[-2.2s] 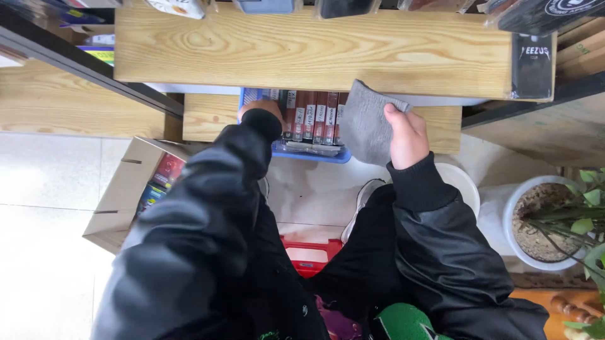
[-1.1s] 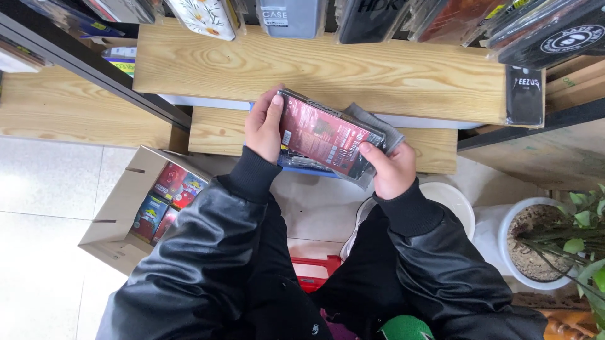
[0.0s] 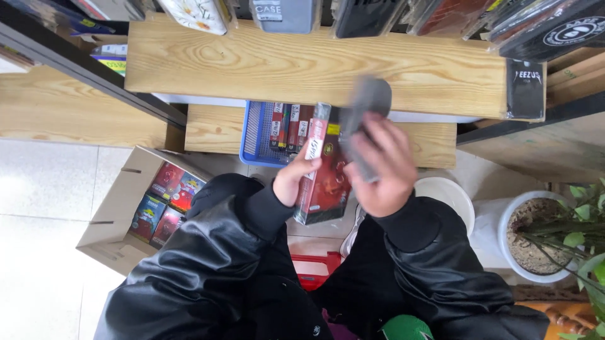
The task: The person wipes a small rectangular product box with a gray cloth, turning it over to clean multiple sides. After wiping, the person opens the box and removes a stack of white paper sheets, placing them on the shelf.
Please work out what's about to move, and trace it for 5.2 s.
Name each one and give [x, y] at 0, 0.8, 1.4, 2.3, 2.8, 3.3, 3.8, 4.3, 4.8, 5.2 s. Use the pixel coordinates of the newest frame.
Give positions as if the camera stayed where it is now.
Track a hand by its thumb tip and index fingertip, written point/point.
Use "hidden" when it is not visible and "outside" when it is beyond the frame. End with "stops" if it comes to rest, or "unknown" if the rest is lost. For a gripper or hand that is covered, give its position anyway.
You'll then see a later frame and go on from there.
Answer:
red and black plastic-wrapped product box: [324, 168] [276, 112] [331, 184] [310, 169] [268, 121] [329, 187] [311, 133] [266, 124] [324, 188] [316, 124]
gray cloth: [364, 118] [290, 181] [341, 144] [333, 141] [317, 167] [344, 142] [312, 164] [327, 167] [337, 146] [315, 160]
left hand: [318, 163]/[325, 139] [240, 106]/[283, 86] [329, 159]/[342, 134] [310, 140]/[324, 117] [250, 107]/[278, 94] [323, 157]/[343, 136] [287, 128]/[313, 111] [241, 107]/[276, 87] [318, 158]/[340, 140] [291, 130]/[313, 116]
right hand: [348, 166]/[353, 137] [298, 230]/[275, 191] [331, 176]/[344, 112] [311, 193]/[316, 146] [304, 149]/[277, 137] [334, 176]/[348, 113] [301, 224]/[286, 180] [356, 175]/[314, 147] [325, 191]/[339, 131] [298, 212]/[289, 170]

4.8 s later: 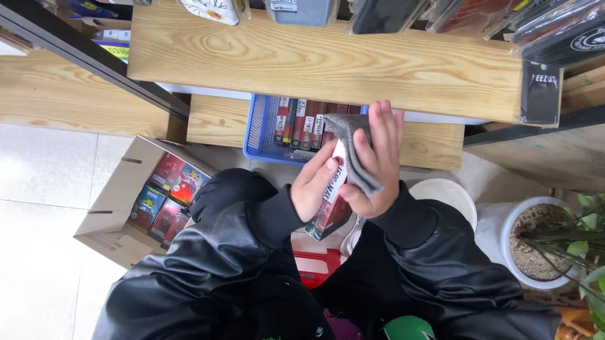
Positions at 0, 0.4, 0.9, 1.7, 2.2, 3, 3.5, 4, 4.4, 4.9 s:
red and black plastic-wrapped product box: [335, 189] [331, 122] [317, 174] [278, 115] [342, 161] [352, 181] [356, 178] [346, 186] [350, 169] [342, 185]
gray cloth: [354, 146] [329, 160] [339, 141] [299, 175] [383, 145] [381, 144] [392, 149] [370, 156] [388, 141] [362, 157]
left hand: [330, 157]/[353, 139] [304, 127]/[327, 113] [318, 131]/[341, 116] [236, 97]/[277, 77] [349, 183]/[353, 125] [347, 197]/[362, 151] [349, 200]/[366, 152] [346, 197]/[359, 159] [348, 198]/[357, 142] [345, 198]/[353, 156]
right hand: [338, 193]/[357, 132] [308, 213]/[301, 170] [320, 191]/[320, 146] [306, 229]/[277, 198] [418, 157]/[401, 130] [398, 173]/[373, 135] [408, 159]/[377, 127] [385, 193]/[359, 154] [404, 146]/[375, 119] [371, 189]/[353, 153]

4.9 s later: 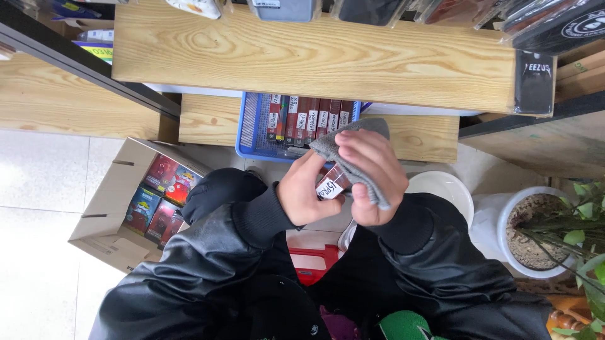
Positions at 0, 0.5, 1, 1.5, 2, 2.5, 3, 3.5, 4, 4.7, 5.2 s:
red and black plastic-wrapped product box: [334, 182] [339, 165] [332, 182] [332, 177] [321, 166] [259, 118] [326, 165] [254, 114] [330, 165] [253, 111] [298, 95]
gray cloth: [350, 154] [376, 145] [348, 159] [378, 129] [360, 127] [326, 172] [361, 121] [325, 176] [371, 124] [325, 169] [377, 134]
left hand: [337, 196]/[344, 153] [335, 196]/[343, 140] [339, 197]/[343, 152] [332, 192]/[337, 132] [303, 133]/[309, 102] [224, 96]/[248, 84] [286, 127]/[296, 114] [218, 92]/[243, 81] [299, 124]/[320, 115] [198, 87]/[231, 76] [206, 103]/[268, 72]
right hand: [359, 187]/[341, 150] [386, 139]/[362, 115] [352, 187]/[333, 153] [383, 126]/[360, 118] [354, 155]/[362, 102] [334, 181]/[313, 152] [363, 148]/[357, 97] [333, 194]/[305, 158] [383, 146]/[368, 86] [330, 178]/[307, 143] [406, 100]/[367, 81]

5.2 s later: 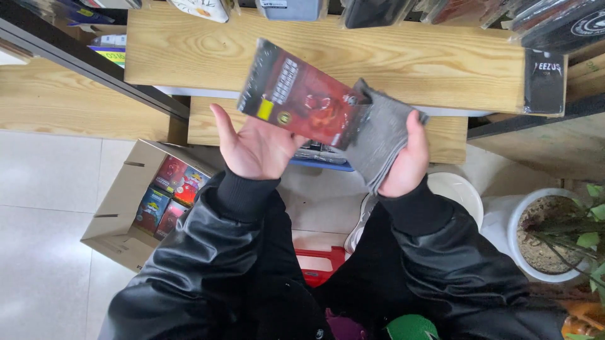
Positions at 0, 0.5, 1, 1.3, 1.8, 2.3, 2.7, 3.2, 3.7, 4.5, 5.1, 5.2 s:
red and black plastic-wrapped product box: [302, 96] [326, 172] [307, 117] [317, 170] [338, 161] [322, 118] [335, 192] [335, 156] [308, 132] [333, 159] [272, 108] [292, 123]
gray cloth: [381, 134] [388, 123] [314, 169] [342, 141] [400, 121] [325, 152] [354, 142] [401, 115] [340, 152] [374, 143] [327, 171] [333, 161]
left hand: [213, 105]/[274, 73] [323, 161]/[357, 159] [272, 121]/[323, 106] [315, 137]/[343, 135] [317, 144]/[341, 129] [300, 123]/[333, 126] [333, 161]/[355, 154] [315, 142]/[319, 113] [287, 115]/[288, 83] [316, 142]/[330, 121] [246, 90]/[270, 84] [264, 113]/[269, 87]
right hand: [409, 100]/[371, 82] [424, 93]/[384, 81] [290, 227]/[277, 188] [313, 197]/[310, 154] [439, 126]/[417, 87] [298, 206]/[293, 164] [345, 167]/[353, 115] [430, 110]/[410, 108] [337, 184]/[336, 127] [374, 175]/[377, 110] [332, 203]/[322, 147] [334, 195]/[331, 137]

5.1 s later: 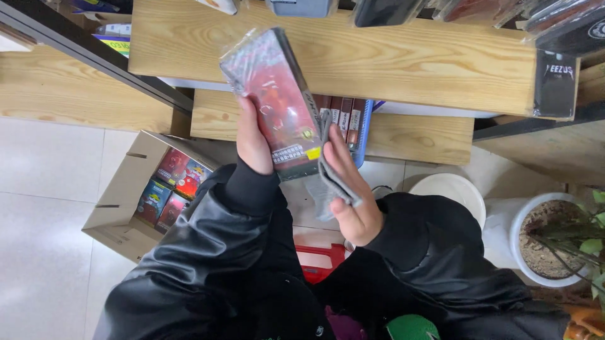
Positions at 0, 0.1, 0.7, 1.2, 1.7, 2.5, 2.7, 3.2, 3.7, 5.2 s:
red and black plastic-wrapped product box: [276, 104] [296, 120] [338, 148] [299, 118] [321, 133] [315, 138] [337, 159] [308, 130] [318, 136] [275, 106]
gray cloth: [331, 170] [337, 160] [397, 128] [349, 161] [389, 124] [357, 150] [384, 128] [350, 146] [355, 142] [339, 157]
left hand: [250, 85]/[274, 80] [268, 109]/[273, 83] [309, 130]/[324, 121] [276, 111]/[278, 83] [295, 116]/[308, 109] [292, 115]/[303, 102] [327, 137]/[333, 119] [285, 108]/[298, 94] [301, 112]/[315, 99] [240, 103]/[257, 77]
right hand: [334, 202]/[326, 145] [337, 194]/[336, 135] [432, 124]/[405, 77] [360, 166]/[344, 123] [446, 103]/[401, 80] [347, 178]/[350, 120] [376, 153]/[380, 89] [348, 177]/[340, 122] [350, 171]/[348, 111] [333, 175]/[327, 147]

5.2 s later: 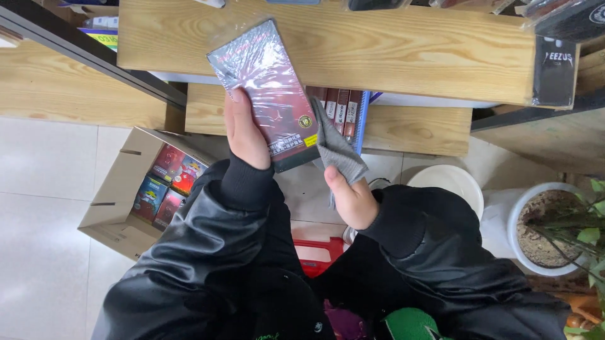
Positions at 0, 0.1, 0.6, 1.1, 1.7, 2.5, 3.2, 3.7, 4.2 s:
red and black plastic-wrapped product box: [269, 96] [284, 103] [345, 150] [312, 96] [340, 174] [322, 117] [332, 129] [330, 139] [259, 88]
gray cloth: [337, 149] [342, 147] [398, 104] [309, 153] [366, 117] [330, 131] [404, 98] [375, 124] [333, 161]
left hand: [233, 93]/[251, 67] [249, 96]/[261, 70] [324, 136]/[334, 122] [284, 94]/[303, 81] [339, 152]/[363, 133] [306, 123]/[328, 102] [306, 118]/[314, 104] [320, 128]/[326, 110] [229, 73]/[256, 70]
right hand: [331, 168]/[324, 138] [330, 156]/[323, 121] [396, 115]/[384, 83] [308, 214]/[287, 156] [354, 143]/[368, 81] [314, 177]/[319, 122] [432, 105]/[410, 81] [354, 150]/[363, 97] [334, 178]/[321, 133]

